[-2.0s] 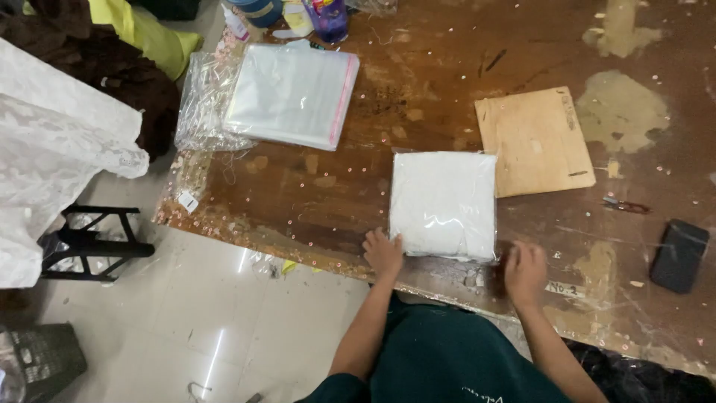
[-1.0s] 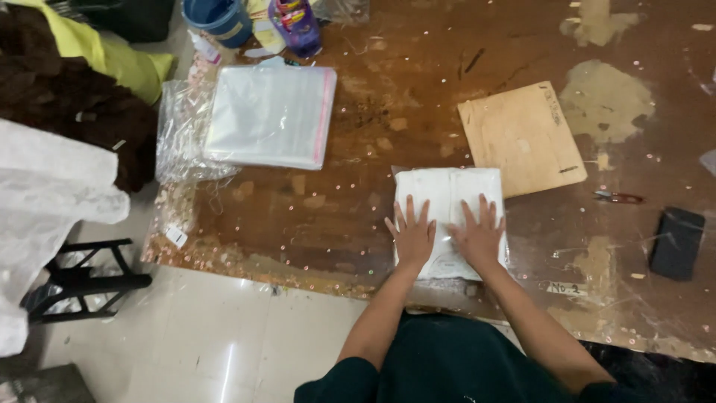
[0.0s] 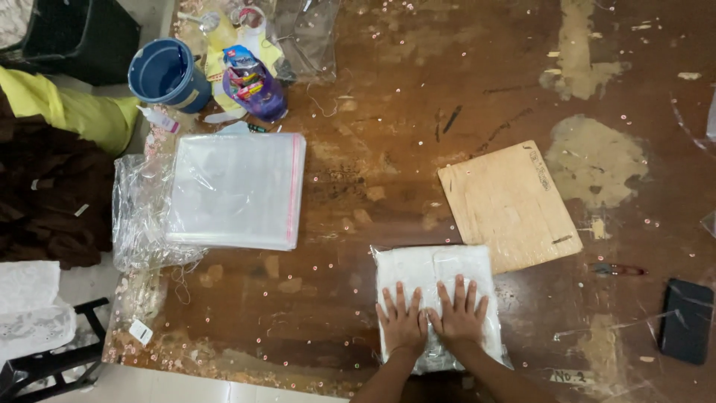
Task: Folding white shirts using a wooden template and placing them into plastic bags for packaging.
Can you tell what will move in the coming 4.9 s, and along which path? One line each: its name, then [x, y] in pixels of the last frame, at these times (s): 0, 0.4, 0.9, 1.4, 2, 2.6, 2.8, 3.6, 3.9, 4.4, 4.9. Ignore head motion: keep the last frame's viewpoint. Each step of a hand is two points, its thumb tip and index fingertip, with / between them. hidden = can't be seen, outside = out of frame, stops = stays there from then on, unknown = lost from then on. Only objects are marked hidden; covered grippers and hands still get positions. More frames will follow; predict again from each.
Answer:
folded white shirt sealed in plastic bag: [436, 305] [436, 303] [438, 303] [439, 305] [432, 334] [460, 24] hidden hidden hidden hidden hidden
left hand: [424, 312]/[418, 287] [425, 311]/[417, 287] [426, 313]/[421, 289] [426, 318]/[422, 294] [413, 351]/[404, 327] [354, 371]/[345, 349] [371, 362]/[370, 346] outside/[464, 384] outside outside outside
right hand: [429, 309]/[441, 282] [430, 309]/[441, 282] [431, 310]/[442, 284] [433, 314]/[444, 288] [413, 311]/[418, 280] [543, 106]/[527, 112] [515, 173]/[503, 187] outside/[452, 385] outside outside outside

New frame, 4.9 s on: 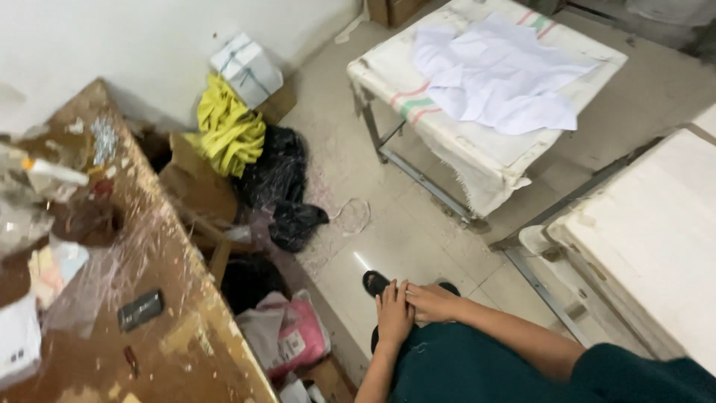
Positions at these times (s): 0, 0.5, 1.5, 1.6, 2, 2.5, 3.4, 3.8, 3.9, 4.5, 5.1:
white short-sleeved shirt: hidden hidden [500, 45] [500, 45] [500, 45] [500, 45] [498, 24] [479, 46] [475, 40] [477, 53] [472, 184]
left hand: [411, 302]/[406, 282] [452, 244]/[458, 224] [420, 260]/[418, 258] [421, 262]/[418, 259] [420, 262]/[418, 260] [422, 186]/[423, 186] [433, 48]/[439, 48] [411, 78]/[417, 78] [408, 78]/[414, 79] [416, 49]/[419, 49] [372, 243]/[374, 240]
right hand: [409, 316]/[395, 300] [446, 257]/[442, 230] [446, 277]/[451, 267] [450, 280]/[456, 271] [456, 290]/[462, 283] [464, 228]/[461, 225] [495, 108]/[496, 107] [483, 133]/[485, 131] [470, 125]/[482, 128] [506, 144]/[504, 134] [512, 260]/[506, 259]

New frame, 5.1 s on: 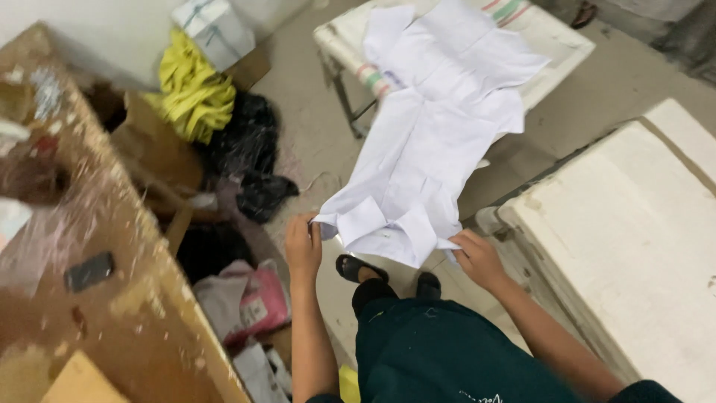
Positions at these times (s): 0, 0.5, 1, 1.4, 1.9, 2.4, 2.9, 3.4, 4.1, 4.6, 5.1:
wooden folding template board: [76, 383] [76, 383] [76, 383] [76, 383] [76, 383] [76, 383] outside outside outside outside outside
white short-sleeved shirt: [414, 168] [285, 315] outside outside outside outside outside outside outside outside outside
left hand: [314, 221]/[316, 218] [253, 323]/[252, 320] outside outside outside outside outside outside outside outside outside
right hand: [451, 245]/[445, 243] [390, 254]/[389, 249] [102, 320]/[91, 327] outside [142, 400]/[131, 389] [108, 369]/[94, 358] outside/[15, 400] outside outside [203, 352]/[184, 349] [195, 317]/[195, 302]

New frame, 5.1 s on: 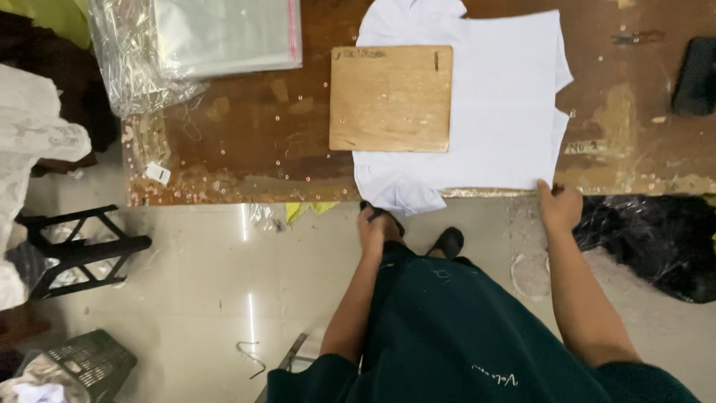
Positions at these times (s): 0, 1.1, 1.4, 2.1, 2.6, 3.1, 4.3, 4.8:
white short-sleeved shirt: [468, 103] [481, 43] [469, 41] outside [485, 2] [475, 48] [470, 59] [478, 67]
left hand: [380, 216]/[368, 206] [386, 136]/[390, 125] [388, 143]/[390, 127] [436, 54]/[438, 40] [393, 12]/[373, 8] [362, 86]/[364, 84] [440, 108]/[442, 91] [545, 158]/[540, 130]
right hand: [538, 184]/[554, 190] [469, 158]/[483, 143] [499, 145]/[514, 132] [537, 50]/[544, 39] [525, 31]/[526, 20] [532, 92]/[538, 77] [512, 85]/[512, 64] [548, 59]/[549, 58]

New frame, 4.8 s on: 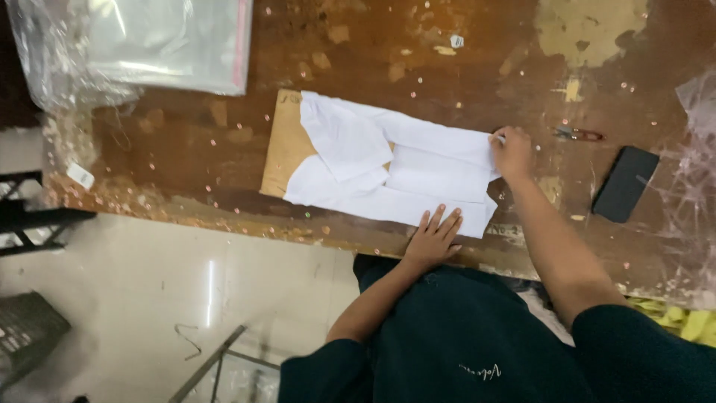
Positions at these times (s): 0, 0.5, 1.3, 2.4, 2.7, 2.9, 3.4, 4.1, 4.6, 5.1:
wooden folding template board: [289, 143] [289, 143] [273, 144] [380, 213] [391, 214] [391, 213] [380, 221] [435, 227] [521, 185] [521, 156]
white short-sleeved shirt: [397, 166] [401, 170] [329, 161] [338, 158] [348, 158] [348, 157] [348, 158] [356, 155] [344, 152] [342, 161]
left hand: [463, 246]/[464, 219] [466, 241]/[471, 218] [285, 202]/[295, 200] [324, 237]/[323, 233] [326, 230]/[319, 219] [326, 219]/[320, 215] [311, 215]/[306, 214] [350, 138]/[353, 115] [327, 174]/[318, 155] [348, 215]/[327, 217]
right hand: [493, 140]/[495, 138] [505, 138]/[505, 137] [306, 102]/[311, 100] [404, 140]/[392, 140] [411, 152]/[416, 144] [410, 148]/[417, 145] [432, 161]/[437, 162] [456, 257]/[455, 258] [535, 242]/[547, 243] [381, 147]/[394, 138]

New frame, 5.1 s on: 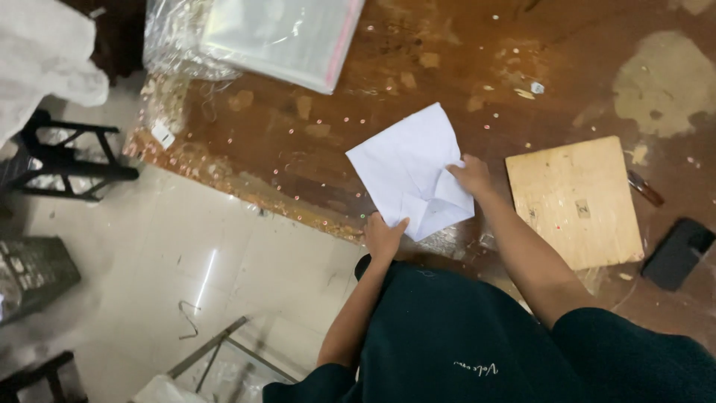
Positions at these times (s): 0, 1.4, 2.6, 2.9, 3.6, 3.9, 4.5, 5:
white short-sleeved shirt: [411, 170] [430, 165] [512, 224] [527, 250] [474, 236] [459, 225] [456, 202] [441, 179]
clear plastic bag: hidden outside [406, 159] [408, 157] [422, 152] [411, 162] [436, 154] [434, 170]
left hand: [409, 220]/[385, 219] [317, 65]/[308, 54] [413, 227]/[408, 218] [448, 224]/[454, 200] [443, 202]/[460, 207] [463, 226]/[479, 216] [455, 239]/[474, 229] [473, 272]/[494, 265]
right hand: [448, 165]/[460, 160] [423, 171]/[433, 180] [504, 236]/[511, 246] [519, 264]/[526, 271] [486, 252]/[485, 243] [466, 245]/[470, 235] [460, 242]/[465, 236] [438, 238]/[445, 226]

